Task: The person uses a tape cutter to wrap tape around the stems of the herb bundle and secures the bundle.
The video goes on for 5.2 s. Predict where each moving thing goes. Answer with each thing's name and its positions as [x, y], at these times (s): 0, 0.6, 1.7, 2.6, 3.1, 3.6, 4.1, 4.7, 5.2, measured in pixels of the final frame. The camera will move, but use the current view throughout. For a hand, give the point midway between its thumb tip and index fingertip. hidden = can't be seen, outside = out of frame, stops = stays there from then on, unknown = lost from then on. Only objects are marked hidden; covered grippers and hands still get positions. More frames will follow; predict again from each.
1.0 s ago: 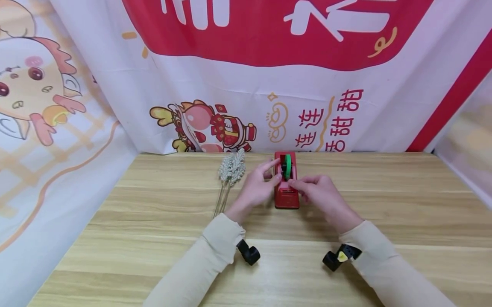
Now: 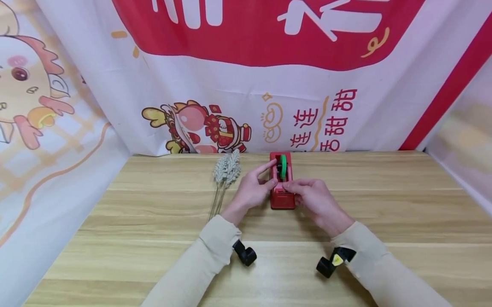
clear tape strip: [284, 182] [284, 182] [285, 184] [286, 186] [286, 188] [287, 189] [287, 192] [287, 195] [287, 197]
right hand: [280, 183] [281, 183] [281, 187] [283, 193] [284, 196] [285, 198] [284, 203] [283, 210] [283, 213]

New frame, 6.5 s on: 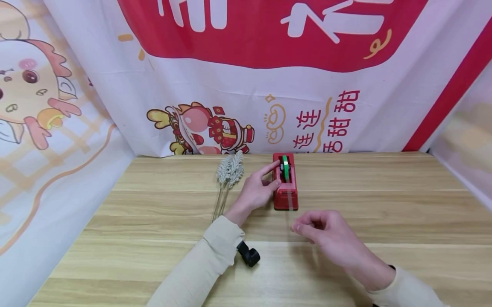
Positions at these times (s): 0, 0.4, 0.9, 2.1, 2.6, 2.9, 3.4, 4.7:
dried herb bundle: [226, 188] [226, 188] [226, 188] [226, 188] [227, 189] [226, 189] [225, 188] [216, 187]
clear tape strip: [291, 204] [291, 206] [292, 207] [293, 206] [293, 206] [292, 207] [292, 207] [296, 189]
left hand: [276, 169] [276, 169] [276, 169] [212, 185] [219, 197] [219, 200] [215, 198] [201, 196]
right hand: [288, 227] [290, 230] [291, 231] [293, 231] [293, 231] [293, 232] [293, 231] [300, 200]

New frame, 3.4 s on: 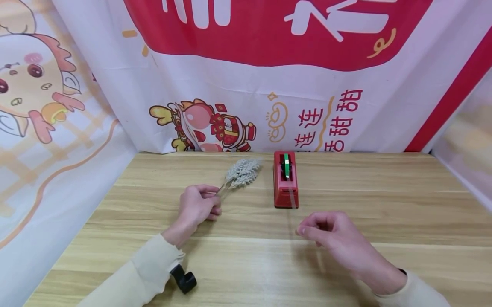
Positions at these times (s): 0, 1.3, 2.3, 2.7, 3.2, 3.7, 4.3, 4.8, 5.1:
dried herb bundle: [226, 185] [217, 184] [232, 189] [270, 195] [298, 199] [306, 200] [304, 203] [307, 205] [307, 208]
clear tape strip: [293, 205] [297, 187] [295, 139] [294, 138] [293, 145] [294, 156] [294, 179] [292, 198] [290, 202]
left hand: [216, 195] [202, 193] [212, 197] [243, 199] [270, 201] [277, 203] [279, 204] [281, 206] [280, 208]
right hand: [293, 229] [301, 198] [295, 110] [292, 112] [289, 127] [294, 148] [295, 186] [291, 218] [289, 228]

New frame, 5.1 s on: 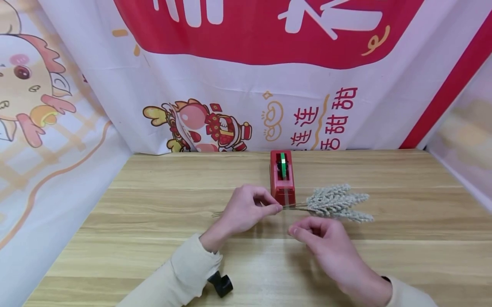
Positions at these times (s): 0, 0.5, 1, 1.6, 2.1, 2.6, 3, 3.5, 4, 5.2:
right hand: [286, 228] [287, 232] [285, 230] [288, 213] [290, 218] [288, 218] [279, 221] [290, 207] [292, 206] [292, 216]

